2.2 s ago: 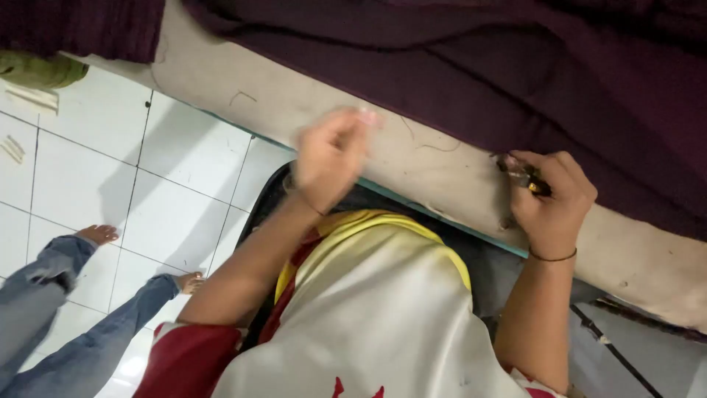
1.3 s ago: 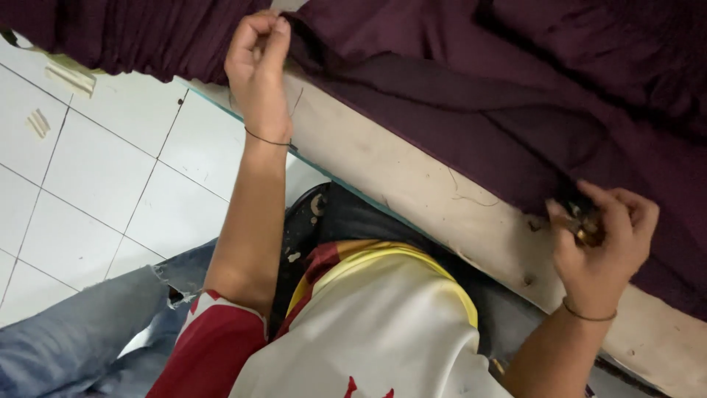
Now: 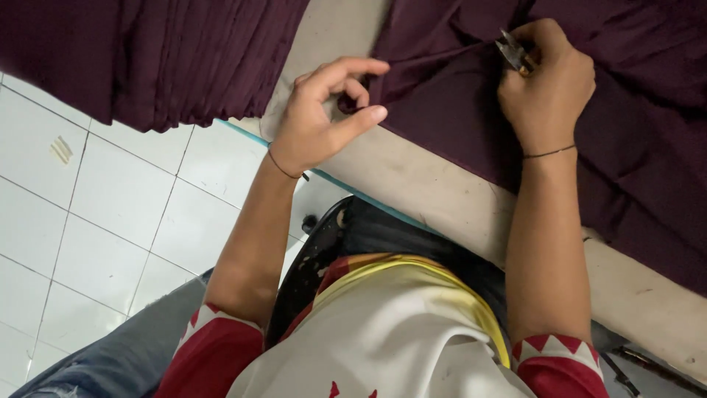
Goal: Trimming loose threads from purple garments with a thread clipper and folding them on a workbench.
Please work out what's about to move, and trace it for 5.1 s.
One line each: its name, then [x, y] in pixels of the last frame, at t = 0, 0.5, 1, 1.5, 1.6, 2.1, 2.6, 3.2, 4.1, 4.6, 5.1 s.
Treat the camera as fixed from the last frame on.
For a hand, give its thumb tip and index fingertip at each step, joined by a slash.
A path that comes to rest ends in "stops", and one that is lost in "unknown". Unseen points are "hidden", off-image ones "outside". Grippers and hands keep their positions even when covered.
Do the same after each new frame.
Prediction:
yellow thread clipper: [516, 54] [538, 39] [411, 125] [408, 121] [409, 122] [403, 121] [404, 122] [421, 111] [398, 97] [410, 95] [406, 115]
purple garment with gathered band: [597, 111] [602, 117] [580, 113] [579, 117] [579, 117] [574, 117] [572, 119] [563, 115] stops
left hand: [384, 108]/[385, 72] [353, 85]/[357, 88] [359, 93]/[361, 96] [366, 97]/[368, 104] [365, 96]/[367, 101] [356, 92]/[362, 96] [354, 88]/[358, 93] [314, 86]/[331, 86] [352, 95]/[361, 82] [346, 96]/[342, 85] [328, 102]/[340, 104]
right hand: [519, 63]/[514, 42] [497, 48]/outside [392, 127]/[403, 107] [392, 120]/[397, 102] [393, 120]/[396, 107] [387, 128]/[396, 103] [381, 128]/[392, 107] [399, 119]/[406, 96] [377, 105]/[385, 82] [384, 104]/[398, 80] [389, 126]/[392, 99]

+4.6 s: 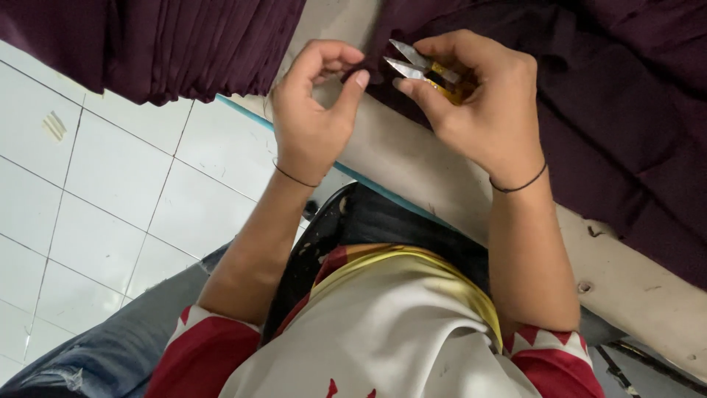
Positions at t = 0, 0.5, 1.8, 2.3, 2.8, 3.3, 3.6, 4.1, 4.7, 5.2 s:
yellow thread clipper: [431, 73] [426, 96] [430, 106] [435, 103] [504, 98] [459, 114] [401, 99] [405, 88] [430, 82] [461, 47]
purple garment with gathered band: [597, 99] [594, 96] [595, 101] [598, 100] [592, 81] [585, 93] [572, 96] [580, 94] [582, 95] [590, 96]
left hand: [361, 72]/[357, 60] [342, 78]/[356, 80] [367, 86]/[375, 100] [366, 83]/[376, 96] [313, 59]/[321, 64] [320, 59]/[327, 67] [334, 63]/[337, 68] [350, 72]/[352, 77] [343, 66]/[345, 70] [363, 71]/[371, 72]
right hand: [402, 82]/[419, 55] [406, 107]/[411, 77] [400, 117]/[418, 93] [405, 105]/[422, 93] [476, 100]/[496, 85] [433, 118]/[449, 95] [379, 103]/[398, 79] [378, 92]/[398, 75] [381, 87]/[405, 37] [435, 40]/[458, 47]

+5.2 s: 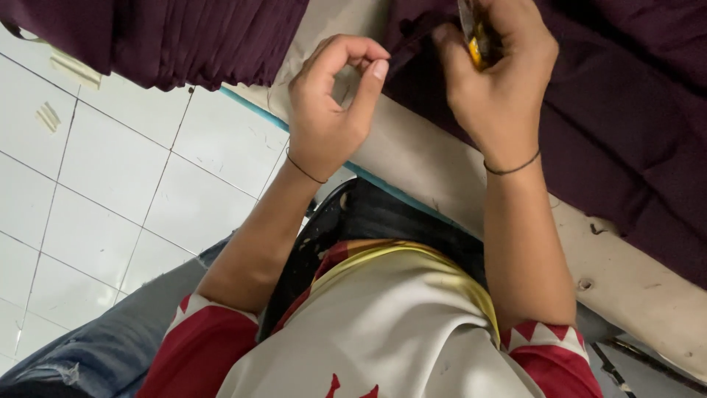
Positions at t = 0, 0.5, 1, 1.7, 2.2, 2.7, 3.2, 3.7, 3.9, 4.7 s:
yellow thread clipper: [474, 40] [467, 93] [473, 148] outside outside outside outside outside outside outside
purple garment with gathered band: [597, 94] [589, 93] [579, 95] [628, 115] [628, 115] [639, 122] [666, 135] outside outside [686, 182]
left hand: [375, 62]/[383, 63] [363, 48]/[365, 45] [329, 41]/[326, 30] [591, 191]/[603, 184] outside outside outside outside outside outside
right hand: [447, 32]/[471, 39] [447, 92]/[472, 72] [448, 153]/[466, 122] outside outside outside outside outside outside outside

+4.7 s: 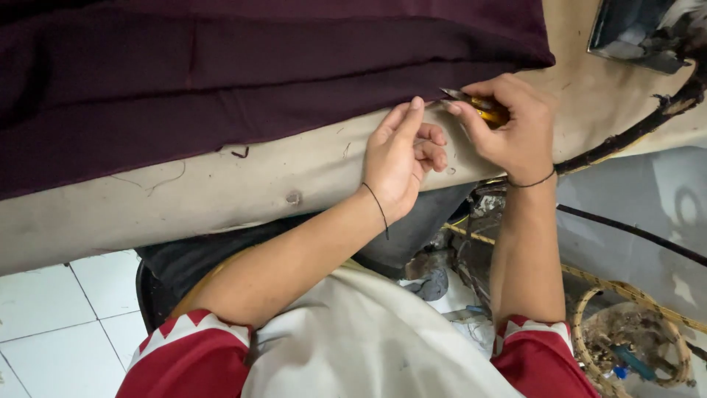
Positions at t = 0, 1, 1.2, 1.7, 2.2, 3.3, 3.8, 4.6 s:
yellow thread clipper: [481, 106] [530, 96] [542, 94] [524, 88] [519, 85] [497, 89] [493, 93] [507, 112]
purple garment with gathered band: [237, 61] [240, 57] [246, 54] [254, 53] [255, 53] [245, 57] [239, 58] [129, 60]
left hand: [417, 102]/[426, 109] [445, 88]/[455, 112] [454, 89]/[463, 113] [459, 88]/[468, 112] [457, 87]/[469, 116] [431, 96]/[448, 122] [431, 97]/[449, 123] [200, 180]/[211, 159]
right hand: [450, 102]/[463, 91] [564, 67]/[544, 72] [514, 84]/[517, 77] [487, 85]/[508, 86] [486, 84]/[508, 90] [464, 96]/[490, 87] [465, 89]/[485, 93] [519, 92]/[544, 76]

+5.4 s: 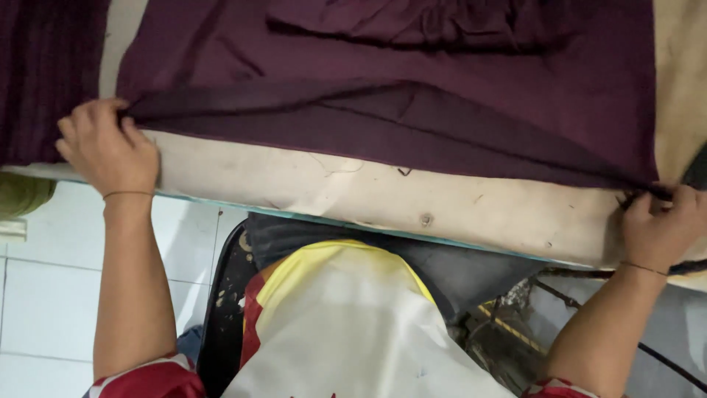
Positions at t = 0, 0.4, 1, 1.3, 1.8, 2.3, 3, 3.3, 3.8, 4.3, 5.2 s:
yellow thread clipper: [632, 201] [639, 204] [639, 199] [653, 211] stops
purple garment with gathered band: [392, 66] [392, 66] [402, 51] [413, 46] [407, 36] [416, 41] [393, 47] [425, 63] [449, 67] [430, 49] [393, 59]
left hand: [131, 129]/[125, 108] [105, 153]/[94, 125] [161, 106]/[120, 66] [152, 153]/[149, 148] outside outside [172, 5]/outside [231, 158]/[215, 160] outside outside [272, 14]/outside
right hand: [650, 200]/[657, 193] [668, 208]/[671, 198] [645, 172]/[663, 175] [668, 149]/[679, 144] [546, 172]/[608, 175] [591, 108]/[628, 71] [472, 137]/[520, 118] [562, 138]/[617, 109] [558, 206]/[586, 192] [672, 64]/[682, 67] [510, 123]/[513, 104]

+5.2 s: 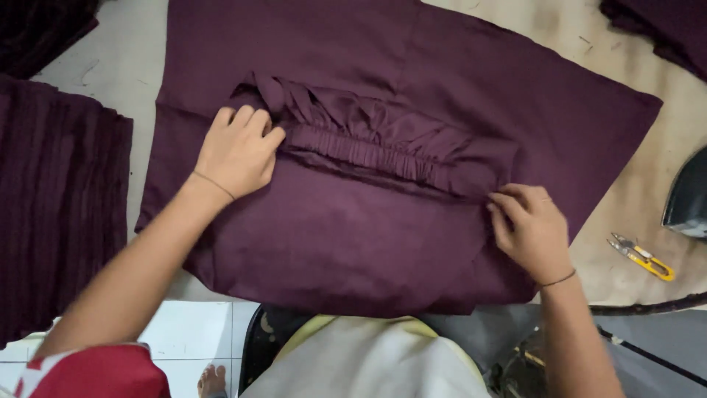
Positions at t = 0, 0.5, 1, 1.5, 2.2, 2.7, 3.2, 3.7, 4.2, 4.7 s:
purple garment with gathered band: [381, 160] [377, 159] [377, 159] [388, 156] [377, 127] [381, 144] [387, 149] [391, 152] [389, 158] [391, 158]
right hand: [494, 206]/[494, 191] [561, 123]/[610, 94] [578, 201]/[625, 202] [618, 93]/[630, 95] [537, 221]/[570, 201] [517, 278]/[529, 274] [536, 290]/[550, 282] [543, 303]/[565, 284] [541, 312]/[573, 323] [559, 173]/[560, 187]

